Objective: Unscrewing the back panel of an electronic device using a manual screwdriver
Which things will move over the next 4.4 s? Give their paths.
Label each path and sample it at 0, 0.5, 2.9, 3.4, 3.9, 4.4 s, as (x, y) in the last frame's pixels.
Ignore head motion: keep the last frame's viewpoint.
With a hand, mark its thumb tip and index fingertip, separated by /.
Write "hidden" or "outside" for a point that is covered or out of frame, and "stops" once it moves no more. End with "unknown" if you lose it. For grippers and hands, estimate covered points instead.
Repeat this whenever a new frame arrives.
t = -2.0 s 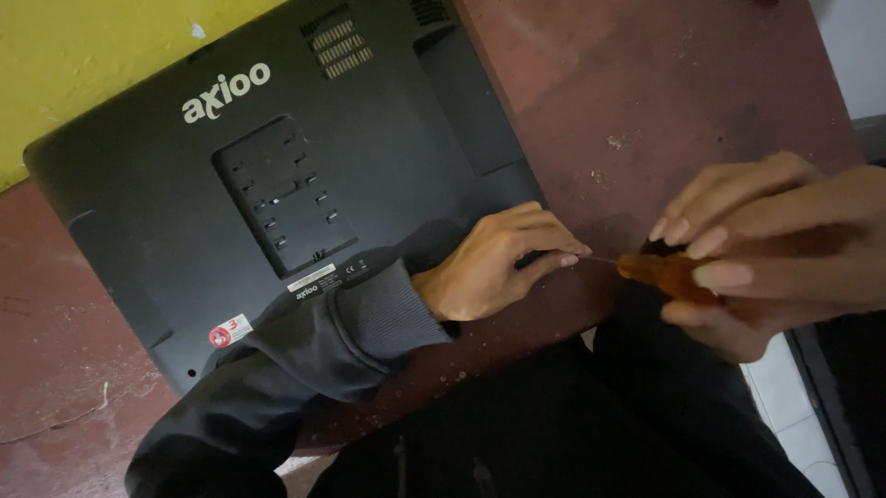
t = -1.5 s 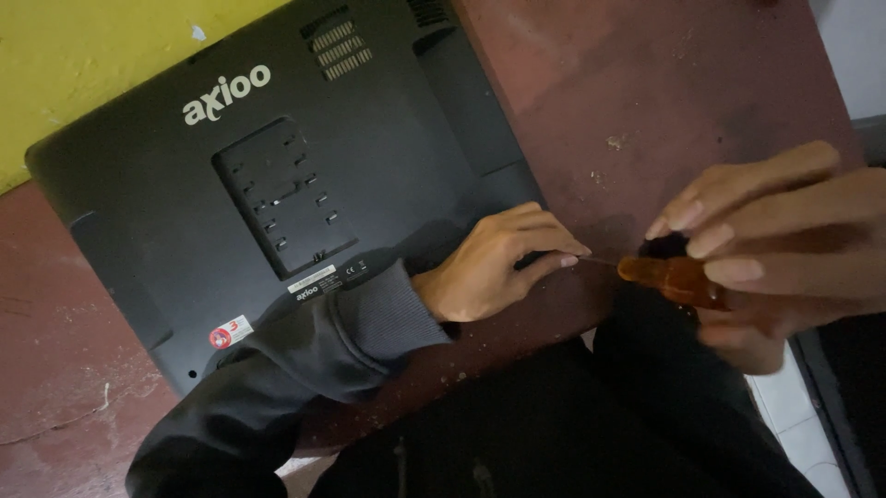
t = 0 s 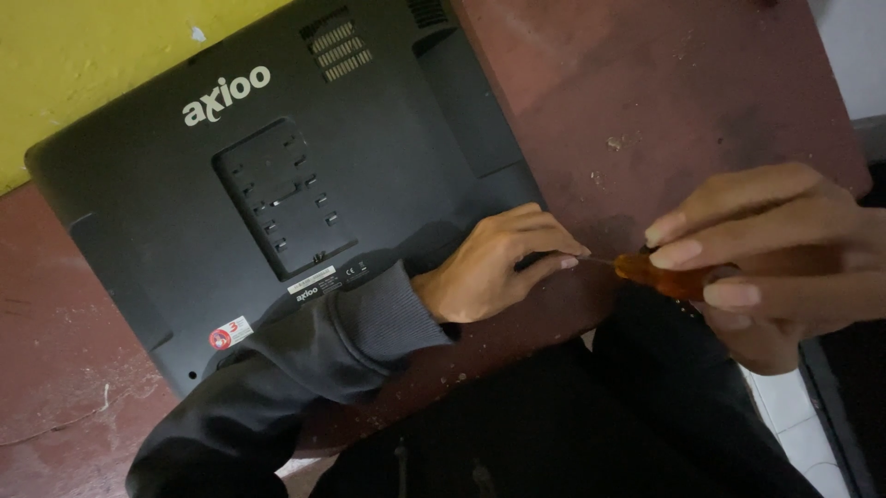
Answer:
screwdriver with translucent orange handle: (662, 274) (660, 280) (502, 140) (624, 113) (565, 168) (661, 225)
left hand: (576, 264)/(590, 256) (576, 265)/(590, 254) (273, 307)/(231, 289) (263, 319)/(248, 315) (274, 325)/(258, 326) (321, 355)/(309, 361)
right hand: (701, 290)/(683, 251) (685, 297)/(697, 290) (543, 123)/(536, 91) (655, 63)/(657, 110) (624, 105)/(663, 130) (682, 179)/(685, 198)

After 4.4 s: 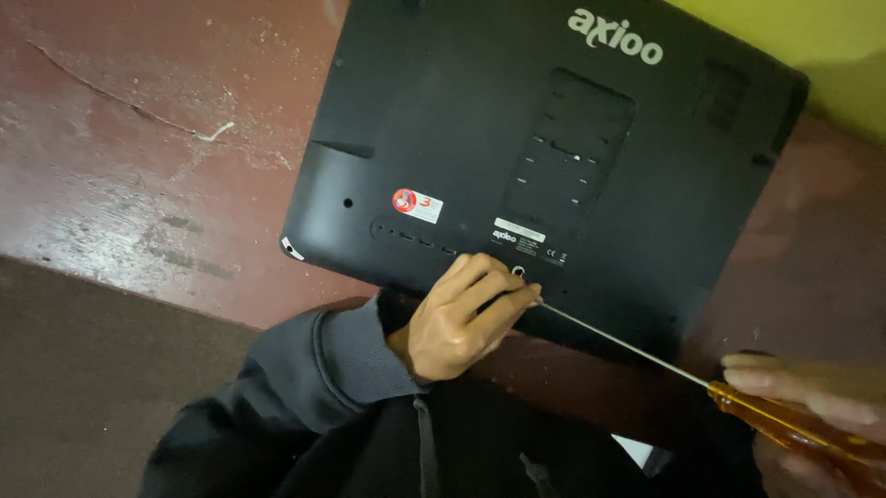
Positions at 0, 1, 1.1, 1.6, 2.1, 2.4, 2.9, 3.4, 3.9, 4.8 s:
screwdriver with translucent orange handle: (734, 398) (744, 446) (739, 447) (699, 429) (699, 433) (696, 433) (714, 438) (684, 420) (728, 453) (751, 409)
left hand: (541, 292)/(535, 290) (582, 361)/(596, 314) (580, 357)/(596, 315) (574, 345)/(592, 320) (579, 348)/(595, 322) (581, 352)/(598, 322) (568, 334)/(587, 285) (572, 371)/(611, 310) (721, 495)/(835, 427) (725, 432)/(797, 401)
right hand: (787, 387)/(771, 398) outside/(742, 408) outside/(738, 398) (728, 483)/(696, 392) (717, 483)/(706, 395) (677, 479)/(694, 407) (700, 481)/(735, 441) (691, 452)/(718, 414) outside/(751, 463) (770, 454)/(782, 447)

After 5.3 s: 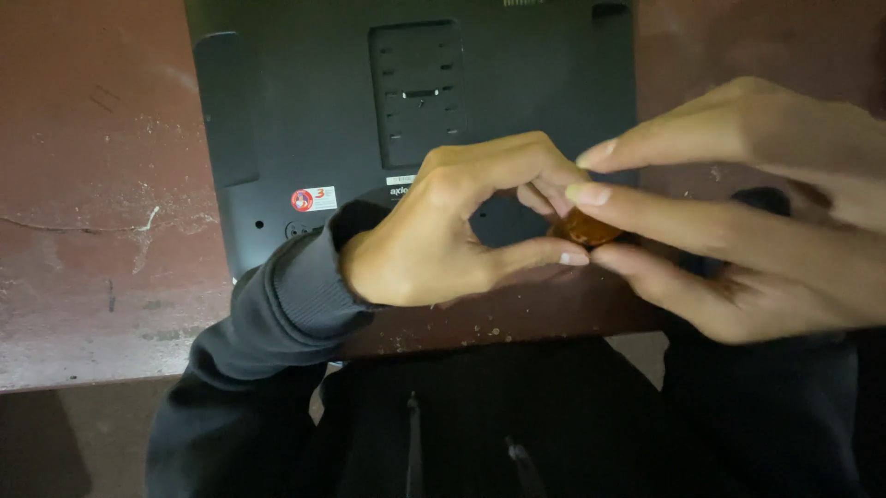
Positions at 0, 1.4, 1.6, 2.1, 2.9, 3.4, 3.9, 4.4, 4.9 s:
screwdriver with translucent orange handle: (587, 228) (579, 249) (583, 260) (580, 258) (587, 266) (597, 271) (597, 275) (596, 271) (589, 263)
left hand: (587, 269)/(597, 203) (575, 269)/(598, 241) (589, 304)/(595, 239) (563, 272)/(609, 241) (574, 287)/(603, 252) (584, 296)/(602, 256) (591, 316)/(602, 251) (586, 304)/(628, 215) (584, 287)/(623, 219)
right hand: (613, 248)/(576, 197) (609, 298)/(602, 235) (590, 308)/(597, 244) (614, 278)/(590, 264) (613, 301)/(597, 251) (632, 348)/(612, 257) (582, 334)/(616, 245) (609, 330)/(605, 264) (667, 309)/(614, 279)

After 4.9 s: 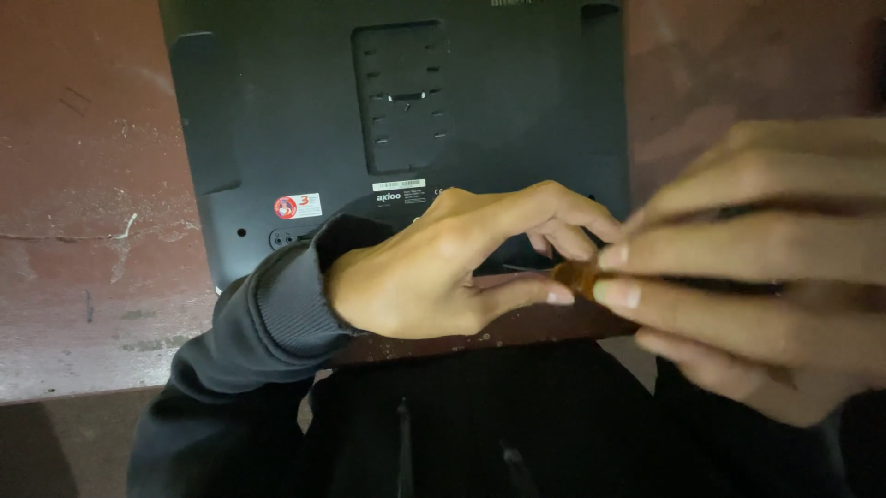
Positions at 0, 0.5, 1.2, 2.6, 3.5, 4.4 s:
screwdriver with translucent orange handle: (579, 279) (588, 288) (592, 293) (587, 291) (577, 287) (589, 295)
left hand: (574, 301)/(613, 234) (584, 327)/(580, 272) (580, 318)/(581, 273) (578, 316)/(584, 272) (576, 310)/(598, 284) (584, 329)/(591, 272)
right hand: (657, 330)/(604, 299) (580, 356)/(608, 253) (583, 363)/(620, 269) (582, 381)/(593, 260) (613, 348)/(592, 305) (576, 366)/(599, 266)

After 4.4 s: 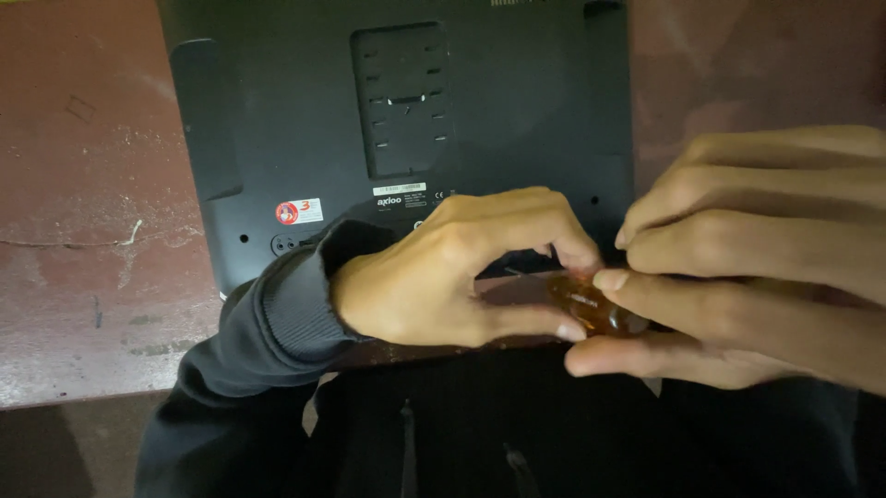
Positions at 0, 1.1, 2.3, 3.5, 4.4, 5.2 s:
left hand: (582, 336)/(588, 278) (582, 341)/(607, 278) (578, 327)/(612, 272) (570, 308)/(612, 284) (569, 312)/(602, 279) (579, 322)/(594, 274)
right hand: (575, 373)/(596, 271) (584, 370)/(597, 279) (597, 359)/(599, 281) (602, 342)/(603, 299) (584, 382)/(600, 292) (571, 390)/(622, 270)

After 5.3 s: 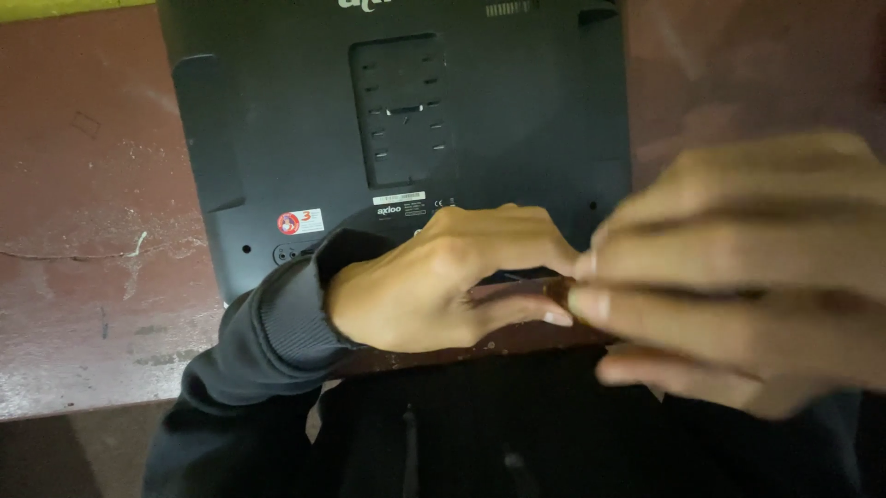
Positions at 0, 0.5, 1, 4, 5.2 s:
left hand: (568, 328)/(583, 285) (565, 318)/(589, 280) (562, 304)/(572, 276) (558, 308)/(567, 279) (558, 328)/(607, 264)
right hand: (596, 379)/(578, 307) (584, 381)/(550, 303) (618, 340)/(698, 332) (573, 336)/(578, 282) (579, 344)/(578, 302)

